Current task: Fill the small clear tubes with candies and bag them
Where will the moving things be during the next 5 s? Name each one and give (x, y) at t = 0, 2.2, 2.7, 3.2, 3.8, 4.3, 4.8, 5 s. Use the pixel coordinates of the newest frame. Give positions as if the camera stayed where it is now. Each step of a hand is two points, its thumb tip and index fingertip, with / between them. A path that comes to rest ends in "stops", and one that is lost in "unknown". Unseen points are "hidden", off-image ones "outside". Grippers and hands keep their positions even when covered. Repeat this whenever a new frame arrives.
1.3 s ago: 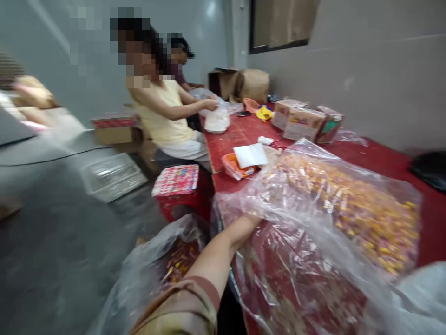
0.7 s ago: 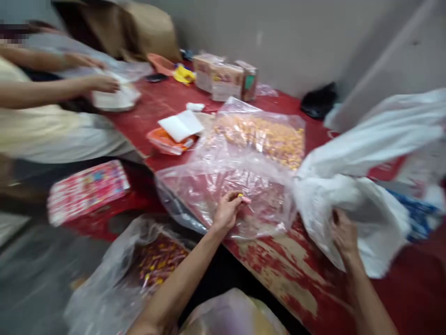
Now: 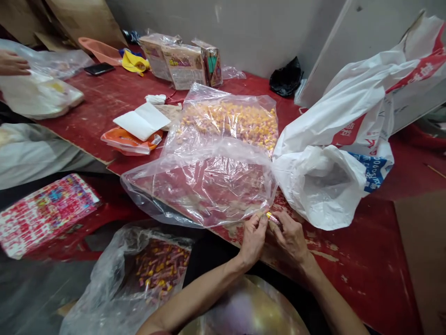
pink candy stick with yellow cap: hidden hidden hidden (224, 177) (267, 217) (278, 234) (264, 231) (258, 231)
small clear tube: hidden hidden hidden (314, 209) (275, 221) (282, 236) (267, 234) (260, 233)

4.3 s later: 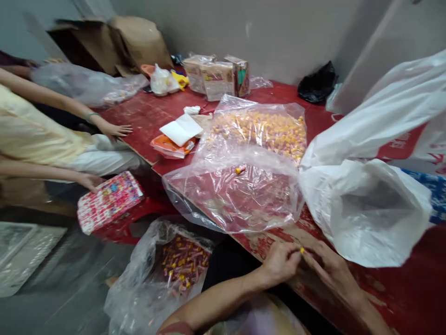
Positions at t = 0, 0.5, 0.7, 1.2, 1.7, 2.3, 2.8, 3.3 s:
pink candy stick with yellow cap: (304, 251) (288, 246) (281, 244) hidden hidden hidden hidden hidden
small clear tube: (309, 255) (291, 249) (284, 247) hidden hidden hidden hidden hidden
pink candy stick with yellow cap: (240, 169) (240, 169) (240, 169) (240, 169) (239, 170) (282, 217) (292, 234) (312, 255)
small clear tube: hidden hidden hidden hidden hidden (298, 218) (296, 238) (316, 257)
left hand: (298, 256)/(306, 261) (288, 235)/(296, 234) (280, 240)/(284, 237) (196, 250)/(193, 248) (234, 175)/(236, 173) (276, 219)/(277, 215) (285, 234)/(294, 229) (287, 243)/(295, 245)
right hand: (306, 253)/(301, 251) (307, 250)/(302, 251) (292, 250)/(285, 245) (359, 206)/(352, 205) (351, 195)/(360, 190) (302, 222)/(300, 215) (294, 240)/(288, 233) (323, 258)/(315, 260)

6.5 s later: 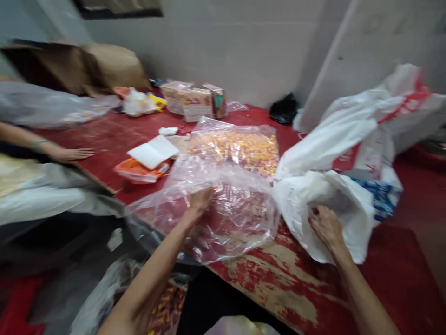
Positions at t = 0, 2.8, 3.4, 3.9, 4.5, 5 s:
pink candy stick with yellow cap: hidden hidden (202, 197) (207, 206) (252, 241) (261, 250)
small clear tube: hidden hidden hidden hidden (273, 237) (273, 251)
left hand: (218, 192)/(217, 191) (170, 266)/(181, 250) (198, 202)/(204, 201) (211, 207)/(209, 204) (250, 243)/(245, 236) (257, 252)/(255, 249)

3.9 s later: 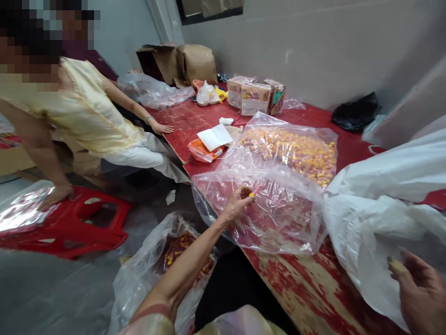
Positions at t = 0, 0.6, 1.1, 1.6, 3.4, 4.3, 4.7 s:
pink candy stick with yellow cap: (254, 195) (296, 243) (303, 257) (322, 295) hidden hidden hidden
small clear tube: hidden (320, 250) (316, 264) (327, 301) hidden hidden hidden
pink candy stick with yellow cap: hidden hidden hidden hidden hidden (295, 242) (300, 258)
small clear tube: hidden hidden hidden hidden hidden (306, 249) (305, 262)
left hand: (258, 197)/(255, 193) (293, 245)/(288, 236) (299, 256)/(296, 253) (312, 293)/(326, 293) (250, 175)/(249, 178) (294, 245)/(290, 236) (296, 259)/(302, 251)
right hand: (391, 256)/(397, 248) (325, 266)/(325, 247) (311, 266)/(313, 258) (324, 298)/(320, 296) (392, 254)/(396, 261) (308, 254)/(305, 243) (304, 266)/(300, 254)

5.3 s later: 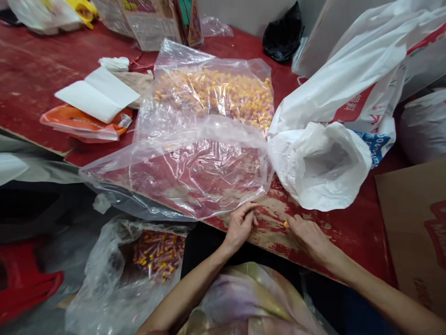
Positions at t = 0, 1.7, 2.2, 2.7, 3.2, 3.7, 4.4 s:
pink candy stick with yellow cap: hidden hidden hidden hidden (221, 170) (251, 194) (267, 211)
small clear tube: hidden hidden hidden (314, 173) (311, 192) (268, 199) (270, 214)

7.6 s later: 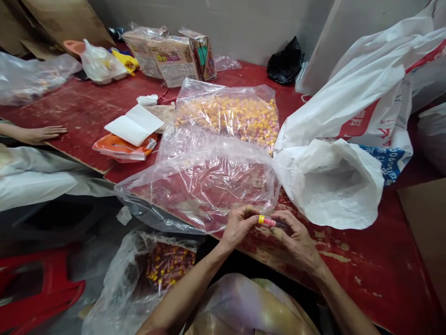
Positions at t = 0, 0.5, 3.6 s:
pink candy stick with yellow cap: (267, 221) (275, 228) hidden
left hand: (262, 217)/(261, 217) (268, 234)/(277, 235) (223, 164)/(219, 164)
right hand: (273, 228)/(269, 219) (276, 231)/(271, 227) (313, 186)/(311, 183)

